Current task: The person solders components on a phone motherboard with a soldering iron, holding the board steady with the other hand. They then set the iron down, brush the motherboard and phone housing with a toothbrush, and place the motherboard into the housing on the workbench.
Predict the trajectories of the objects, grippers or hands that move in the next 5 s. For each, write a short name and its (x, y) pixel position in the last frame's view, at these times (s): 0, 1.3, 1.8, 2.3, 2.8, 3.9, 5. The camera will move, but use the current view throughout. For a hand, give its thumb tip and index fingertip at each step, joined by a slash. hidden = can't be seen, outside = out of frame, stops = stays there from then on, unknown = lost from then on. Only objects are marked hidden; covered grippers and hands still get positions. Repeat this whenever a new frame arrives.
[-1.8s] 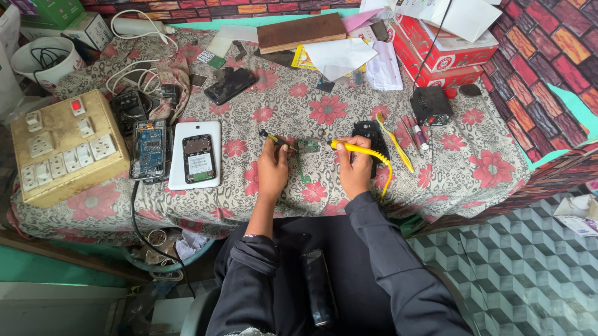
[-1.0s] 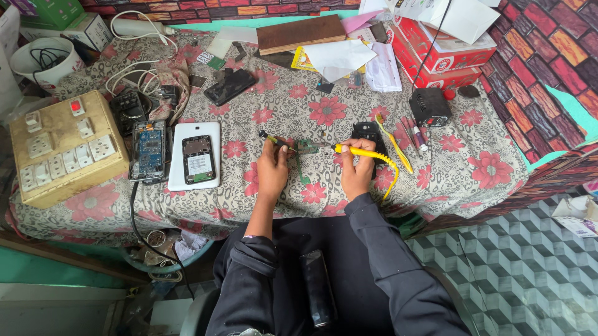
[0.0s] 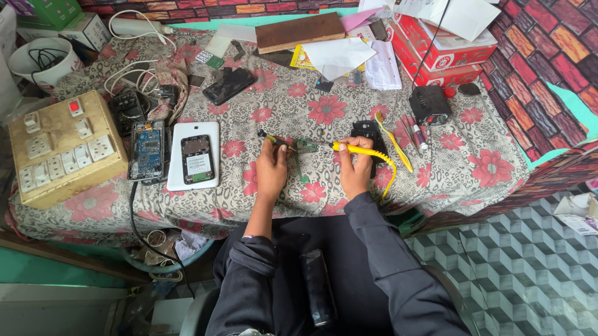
yellow soldering iron: (345, 147) (344, 149) (364, 134) (487, 128) (470, 120) (461, 112) (461, 112)
small green and black screwdriver: (276, 141) (276, 141) (275, 140) (277, 140) (277, 142) (277, 142) (305, 128)
left hand: (284, 146)/(282, 143) (284, 145)/(281, 144) (283, 145)/(281, 141) (286, 144)/(284, 145) (286, 146)/(282, 148) (286, 147)/(283, 148) (291, 166)/(291, 153)
right hand: (343, 146)/(352, 145) (343, 147)/(350, 145) (363, 132)/(369, 129) (490, 115)/(500, 114) (467, 105)/(475, 102) (413, 142)/(439, 113) (299, 138)/(311, 107)

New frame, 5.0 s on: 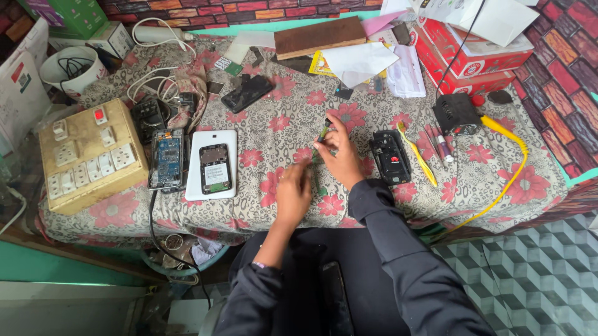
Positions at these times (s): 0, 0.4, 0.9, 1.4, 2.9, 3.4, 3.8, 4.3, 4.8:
small green and black screwdriver: (322, 135) (341, 129) (333, 133) (338, 133) (339, 134) (341, 133) (337, 134) (341, 134) (340, 138)
left hand: (308, 174)/(308, 160) (321, 219)/(323, 190) (317, 227)/(323, 190) stops
right hand: (316, 145)/(329, 114) (333, 138)/(355, 112) (330, 141)/(349, 114) (335, 138)/(354, 114) (336, 137)/(353, 113) (337, 137)/(358, 114) (333, 138)/(351, 115) (339, 137)/(358, 116) (339, 142)/(353, 119)

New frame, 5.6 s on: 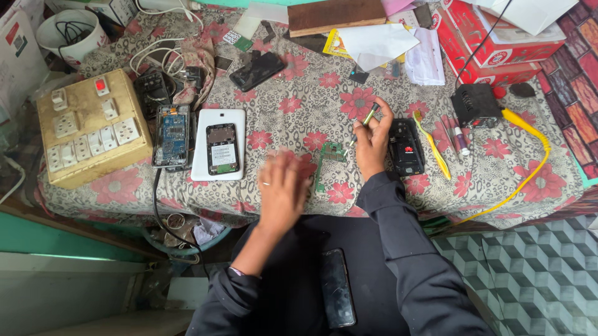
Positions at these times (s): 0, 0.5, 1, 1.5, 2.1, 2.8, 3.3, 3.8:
green phone motherboard: (331, 153) (331, 153) (332, 157) (298, 149) (276, 146) stops
open black phone housing with white label: (221, 148) (221, 148) (228, 149) (230, 143) (234, 146) (315, 159) (320, 157) (327, 162)
left hand: (305, 181)/(295, 156) (238, 167)/(230, 153) (239, 164)/(232, 151) (239, 162)/(232, 151) (247, 165)/(240, 154) (319, 185)/(314, 171) (326, 186)/(320, 174) (325, 198)/(323, 183)
right hand: (358, 123)/(377, 99) (350, 127)/(352, 112) (333, 162)/(334, 145) (300, 160)/(305, 140) (361, 143)/(350, 132) (412, 169)/(408, 160) (400, 177)/(407, 162) (435, 176)/(438, 158)

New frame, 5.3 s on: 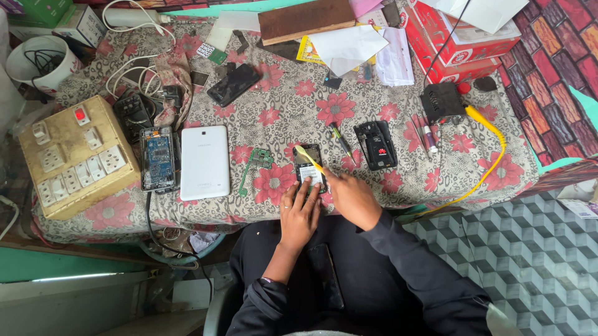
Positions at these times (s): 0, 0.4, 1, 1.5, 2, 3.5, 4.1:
yellow toothbrush: (319, 167) (321, 160) (339, 188) (327, 167) (331, 202) (323, 181) (331, 162)
left hand: (317, 202)/(317, 184) (317, 201)/(316, 183) (317, 203)/(316, 184) (318, 203)/(316, 184) (304, 203)/(293, 179) (305, 204)/(294, 184) (303, 205)/(296, 190)
right hand: (334, 185)/(326, 168) (336, 176)/(327, 158) (354, 206)/(347, 188) (336, 186)/(329, 169) (353, 219)/(341, 199) (345, 182)/(333, 172) (349, 173)/(339, 160)

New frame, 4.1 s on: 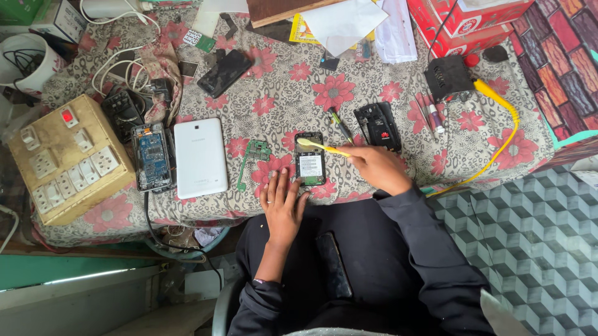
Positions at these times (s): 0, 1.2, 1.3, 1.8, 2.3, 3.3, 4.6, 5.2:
yellow toothbrush: (332, 149) (344, 179) (336, 175) (290, 185) (351, 156) (343, 165) (329, 148) (349, 144)
left hand: (306, 193)/(298, 178) (297, 239)/(263, 226) (293, 238)/(263, 224) (287, 224)/(265, 215) (270, 218)/(266, 217) (268, 250)/(264, 239) (320, 185)/(308, 160) (321, 183)/(307, 162)
right hand: (351, 159)/(341, 145) (367, 189)/(354, 175) (359, 185)/(345, 172) (312, 188)/(299, 177) (366, 168)/(357, 155) (364, 172)/(353, 159) (347, 154)/(339, 140) (365, 158)/(355, 142)

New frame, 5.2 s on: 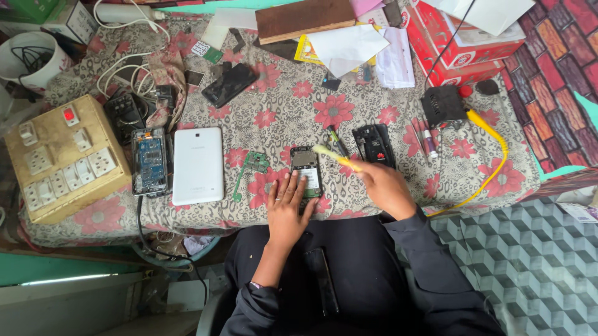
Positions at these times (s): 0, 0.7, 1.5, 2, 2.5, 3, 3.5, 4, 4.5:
green phone motherboard: (255, 163) (254, 163) (271, 168) (305, 195) (304, 204) (296, 212) (302, 215) (304, 217) (304, 210)
yellow toothbrush: (345, 161) (338, 184) (333, 184) (324, 208) (329, 210) (341, 195) (339, 196) stops
left hand: (315, 199)/(303, 177) (281, 183)/(271, 168) (254, 169)/(272, 163) (284, 202)/(296, 191) (294, 205)/(300, 199) (287, 208)/(291, 202) (291, 209)/(295, 204) (292, 206)/(298, 203) (290, 205)/(294, 196)
right hand: (360, 176)/(351, 160) (356, 199)/(347, 183) (351, 197)/(341, 184) (346, 223)/(337, 206) (353, 224)/(345, 206) (358, 212)/(353, 195) stops

